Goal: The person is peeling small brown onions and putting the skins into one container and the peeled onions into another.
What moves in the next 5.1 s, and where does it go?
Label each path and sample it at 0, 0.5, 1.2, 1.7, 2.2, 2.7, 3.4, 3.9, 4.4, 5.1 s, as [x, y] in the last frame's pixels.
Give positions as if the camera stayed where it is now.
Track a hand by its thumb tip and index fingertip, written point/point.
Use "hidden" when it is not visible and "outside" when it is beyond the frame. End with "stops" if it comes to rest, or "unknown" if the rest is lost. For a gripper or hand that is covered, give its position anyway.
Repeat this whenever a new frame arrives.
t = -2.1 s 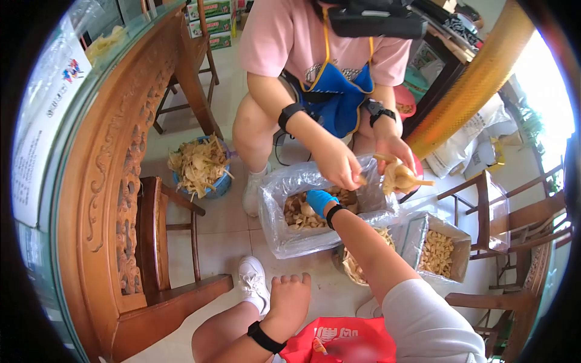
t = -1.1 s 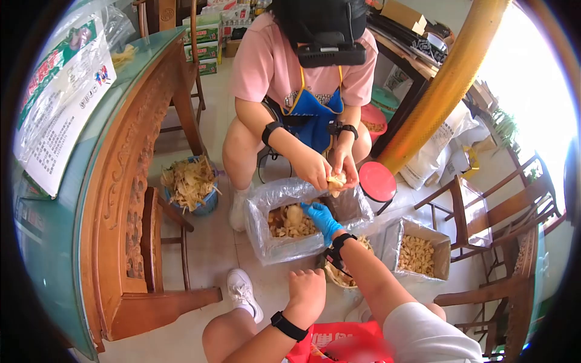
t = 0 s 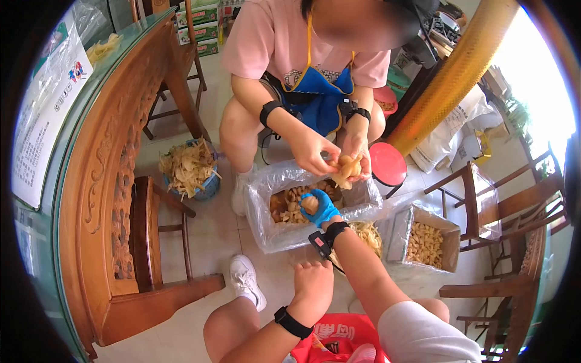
small brown onion-like bulb: [310, 204] [307, 203] [307, 203] [307, 208] [315, 209] [377, 233] [378, 224] [383, 233] [380, 221] [368, 227]
left hand: [321, 277]/[322, 270] [320, 275]/[320, 271] [322, 275]/[321, 270] [325, 275]/[323, 273] [327, 270]/[322, 264] [392, 228]/[382, 208] [382, 226]/[379, 221] [387, 224]/[385, 222] [361, 213]/[361, 207] [364, 211]/[364, 207]
right hand: [314, 190]/[306, 192] [309, 189]/[302, 192] [313, 188]/[304, 189] [306, 194]/[306, 194] [319, 194]/[313, 199] [383, 226]/[379, 221] [389, 218]/[386, 219] [392, 222]/[388, 224] [408, 214]/[405, 216] [386, 239]/[390, 236]

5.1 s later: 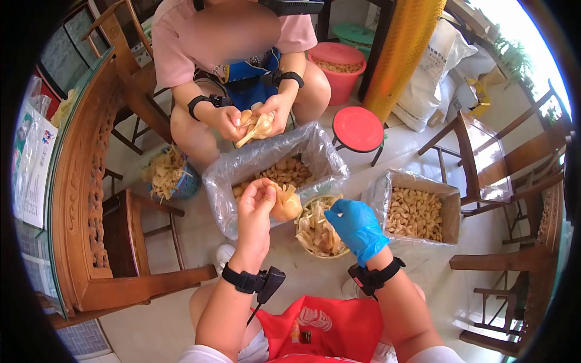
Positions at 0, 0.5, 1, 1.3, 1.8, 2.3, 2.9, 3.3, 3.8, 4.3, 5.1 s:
small brown onion-like bulb: [286, 205] [296, 209] [293, 202] [297, 208] [281, 198] [272, 189] [272, 192] [267, 196] [285, 199] stops
left hand: [272, 188]/[273, 183] [292, 196]/[288, 190] [295, 200]/[294, 186] [291, 200]/[294, 191] [269, 190]/[277, 182] [259, 183]/[264, 172] [258, 179]/[263, 172] [243, 176]/[260, 175] [296, 192]/[287, 187] [291, 193]/[289, 188] [290, 194]/[292, 190]
right hand: [327, 216]/[335, 211] [312, 193]/[309, 201] [309, 189]/[305, 197] [311, 191]/[307, 198] [296, 204]/[301, 205] [289, 205]/[294, 208] [286, 213]/[293, 217] [285, 224]/[293, 225] [300, 203]/[307, 207] [302, 211]/[307, 205] [303, 204]/[307, 201]

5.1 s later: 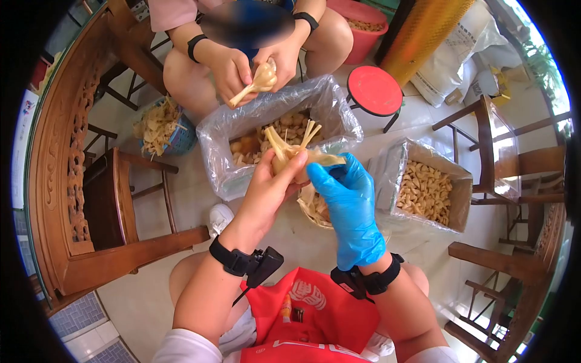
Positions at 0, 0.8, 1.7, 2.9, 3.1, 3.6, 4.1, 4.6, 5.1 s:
small brown onion-like bulb: [292, 163] [296, 159] [292, 160] [308, 175] [308, 180] [320, 176] [314, 171] [323, 186] [319, 190]
left hand: [299, 152]/[301, 148] [309, 156]/[299, 146] [315, 170]/[306, 157] [326, 193]/[313, 156] [321, 197]/[306, 159] [332, 199]/[329, 151] [308, 161]/[315, 153] [315, 179]/[323, 172] [306, 169]/[319, 159]
right hand: [315, 167]/[320, 164] [337, 166]/[346, 156] [379, 169]/[380, 165] [326, 181]/[331, 181] [333, 174]/[341, 158] [340, 171]/[340, 162] [328, 168]/[327, 163] [339, 170]/[329, 176] [342, 169]/[337, 158]

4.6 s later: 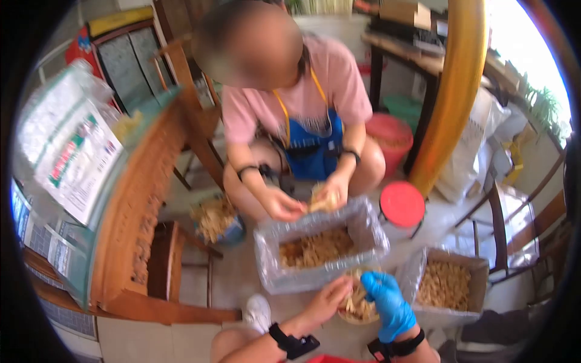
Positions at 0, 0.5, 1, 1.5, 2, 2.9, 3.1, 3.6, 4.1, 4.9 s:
small brown onion-like bulb: [354, 287] [351, 289] [349, 287] [350, 288] [356, 285] [362, 282] [368, 283] [365, 282] [359, 289] [357, 289]
left hand: [349, 282]/[355, 277] [344, 276]/[353, 269] [342, 272]/[354, 274] [358, 286]/[357, 278] [354, 281]/[356, 275] [352, 276]/[357, 275] [363, 275]/[371, 272] [366, 277]/[367, 274] [368, 290]/[366, 282] [373, 294]/[369, 286]
right hand: [365, 277]/[358, 281] [368, 276]/[365, 269] [357, 273]/[355, 275] [372, 276]/[364, 280] [375, 271]/[367, 274] [379, 275]/[372, 281] [386, 269]/[372, 276] [389, 264]/[383, 266] [400, 260]/[395, 263] [402, 264]/[390, 275]

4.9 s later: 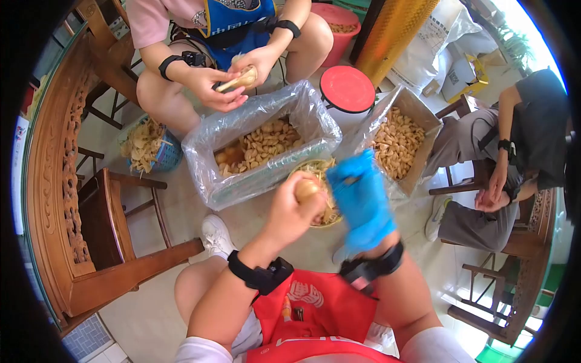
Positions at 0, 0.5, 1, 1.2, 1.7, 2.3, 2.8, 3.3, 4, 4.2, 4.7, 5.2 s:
small brown onion-like bulb: [308, 191] [289, 188] [289, 190] [295, 185] [292, 196] [323, 191] [293, 189] [298, 198] [298, 204] [301, 207] [310, 205] [306, 200]
left hand: [331, 196]/[324, 186] [277, 174]/[287, 176] [285, 170]/[291, 179] [291, 172]/[301, 172] [294, 178]/[304, 171] [292, 180]/[296, 169] [310, 194]/[300, 168] [320, 215]/[311, 187] [308, 222]/[303, 205] [305, 221]/[306, 201] [305, 191]/[303, 185] [299, 178]/[302, 182]
right hand: [364, 153]/[349, 169] [344, 174]/[352, 166] [294, 200]/[298, 185] [301, 189]/[302, 188] [320, 172]/[321, 185] [325, 171]/[318, 181] [330, 173]/[331, 148] [306, 201]/[301, 185] [304, 195]/[305, 186] [316, 178]/[316, 175] [327, 164]/[323, 164] [318, 170]/[315, 173]

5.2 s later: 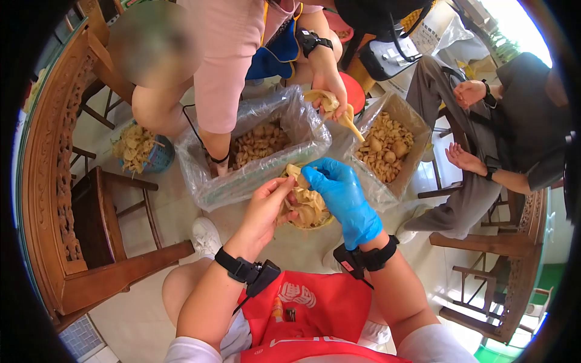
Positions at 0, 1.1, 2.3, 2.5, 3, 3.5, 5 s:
small brown onion-like bulb: [298, 200] [291, 200] [290, 206] [287, 205] [288, 198] [271, 201] [266, 165]
left hand: [290, 178]/[293, 182] [308, 192]/[306, 178] [295, 189]/[299, 182] [291, 183]/[295, 176] [288, 177]/[294, 170] [269, 178]/[273, 178] [271, 163]/[265, 146]
right hand: [309, 170]/[307, 174] [308, 171]/[308, 170] [301, 179]/[305, 179] [303, 171]/[303, 173] [312, 167]/[309, 172] [316, 177]/[324, 180] [283, 171]/[280, 156]

